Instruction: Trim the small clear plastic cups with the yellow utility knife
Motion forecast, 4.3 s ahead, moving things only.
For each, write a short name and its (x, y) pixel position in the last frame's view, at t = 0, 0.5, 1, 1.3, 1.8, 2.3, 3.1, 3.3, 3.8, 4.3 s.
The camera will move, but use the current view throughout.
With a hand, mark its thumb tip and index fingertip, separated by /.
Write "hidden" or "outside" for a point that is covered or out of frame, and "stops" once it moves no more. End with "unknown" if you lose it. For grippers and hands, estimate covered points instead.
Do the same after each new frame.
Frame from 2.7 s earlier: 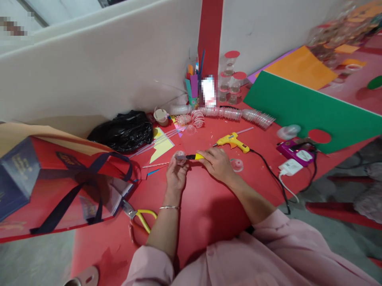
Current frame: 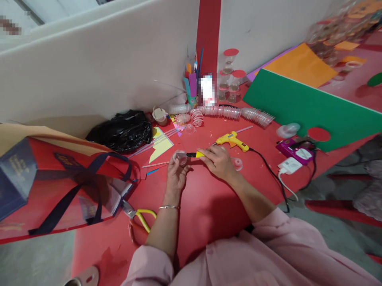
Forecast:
right hand: (202, 157)/(198, 150) (206, 152)/(202, 155) (203, 153)/(206, 165) (206, 151)/(206, 161) (205, 152)/(205, 158) (205, 152)/(206, 160) (206, 151)/(205, 156) (205, 153)/(203, 159) (205, 153)/(203, 154) (200, 160)/(198, 152)

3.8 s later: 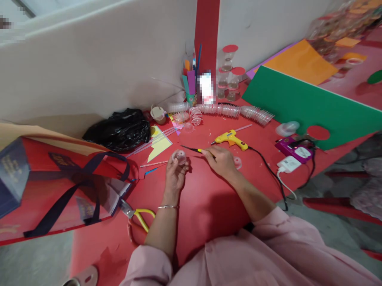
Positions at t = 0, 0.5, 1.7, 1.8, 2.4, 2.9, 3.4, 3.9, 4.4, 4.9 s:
yellow utility knife: (198, 151) (195, 155) (199, 148) (196, 152) (198, 149) (194, 156) (196, 154) (198, 155) (200, 153) (194, 158)
small clear plastic cup: (180, 157) (179, 156) (180, 156) (180, 156) (180, 156) (178, 156) (179, 157) (180, 158) (180, 158) (170, 158)
left hand: (178, 158)/(179, 153) (178, 158)/(177, 152) (179, 159)/(179, 152) (178, 158)/(178, 153) (179, 159)/(179, 152) (178, 158)/(178, 151) (178, 158)/(178, 152) (179, 158)/(176, 152) (183, 160)/(179, 155) (173, 158)/(170, 153)
right hand: (204, 152)/(202, 153) (199, 159)/(197, 151) (203, 154)/(202, 146) (201, 156)/(200, 148) (202, 155)/(200, 147) (199, 159)/(197, 151) (200, 158)/(197, 149) (203, 158)/(199, 147) (205, 157)/(200, 146) (200, 162)/(194, 151)

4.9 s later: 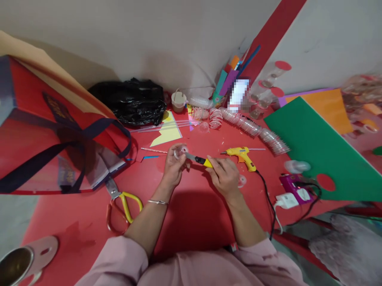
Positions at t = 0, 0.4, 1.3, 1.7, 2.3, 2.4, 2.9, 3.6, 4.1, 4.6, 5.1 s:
small clear plastic cup: (180, 153) (183, 153) (185, 155) (186, 155) (188, 156) (188, 155) (188, 155) (184, 155) (186, 157) stops
left hand: (185, 155)/(182, 147) (183, 153)/(182, 144) (186, 155)/(185, 147) (186, 156)/(186, 148) (189, 157)/(187, 148) (189, 157)/(188, 148) (191, 159)/(188, 147) (180, 152)/(186, 151) (185, 154)/(188, 151) stops

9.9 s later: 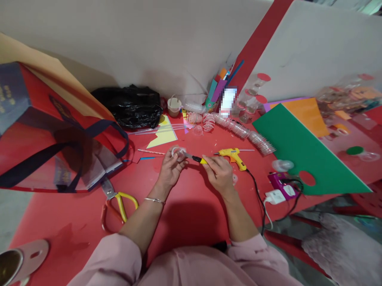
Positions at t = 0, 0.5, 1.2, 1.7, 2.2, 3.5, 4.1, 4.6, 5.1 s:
yellow utility knife: (201, 160) (203, 158) (202, 160) (201, 162) (201, 172) (197, 168) (199, 165) (199, 168) (199, 168)
small clear plastic cup: (178, 154) (178, 155) (179, 153) (177, 156) (175, 169) (173, 164) stops
left hand: (179, 154)/(177, 148) (177, 153)/(177, 149) (178, 154)/(176, 147) (177, 154)/(179, 149) (175, 168)/(173, 159) stops
right hand: (205, 164)/(202, 156) (207, 163)/(205, 154) (205, 164)/(203, 155) (205, 167)/(202, 158) (206, 175)/(202, 166) (201, 171)/(198, 163) (202, 169)/(200, 160) (203, 172)/(198, 164) (203, 172)/(198, 164)

